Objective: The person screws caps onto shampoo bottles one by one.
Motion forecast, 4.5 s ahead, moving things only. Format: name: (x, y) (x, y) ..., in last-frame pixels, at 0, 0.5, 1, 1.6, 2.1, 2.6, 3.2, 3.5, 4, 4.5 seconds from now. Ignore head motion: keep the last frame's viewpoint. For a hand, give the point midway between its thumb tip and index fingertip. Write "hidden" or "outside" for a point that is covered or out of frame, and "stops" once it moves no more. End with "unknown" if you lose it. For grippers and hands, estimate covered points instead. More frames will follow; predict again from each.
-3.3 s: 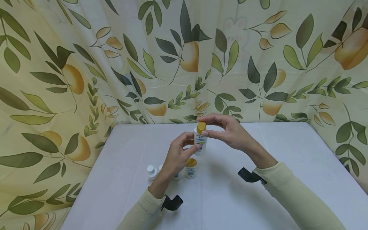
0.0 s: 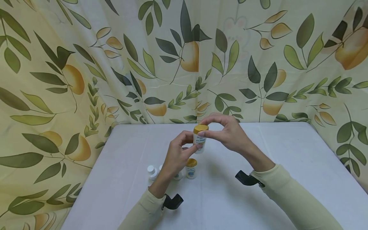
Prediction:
white shampoo bottle with blue label: (199, 142) (199, 143) (202, 143) (206, 149) (209, 153) (208, 159) (208, 166) (208, 169) stops
yellow bottle cap: (201, 128) (201, 129) (203, 130) (207, 136) (209, 142) (209, 148) (209, 156) (209, 158) stops
left hand: (207, 141) (206, 140) (208, 140) (212, 143) (215, 145) (215, 151) (214, 159) (215, 162) stops
right hand: (207, 130) (207, 131) (209, 131) (212, 138) (214, 143) (216, 149) (215, 156) (215, 159) stops

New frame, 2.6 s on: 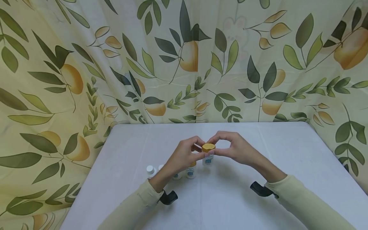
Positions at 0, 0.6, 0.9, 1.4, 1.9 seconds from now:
white shampoo bottle with blue label: (208, 158) (207, 166) (208, 169) stops
yellow bottle cap: (208, 148) (208, 155) (208, 158) stops
left hand: (214, 151) (214, 159) (214, 162) stops
right hand: (215, 149) (215, 156) (215, 159) stops

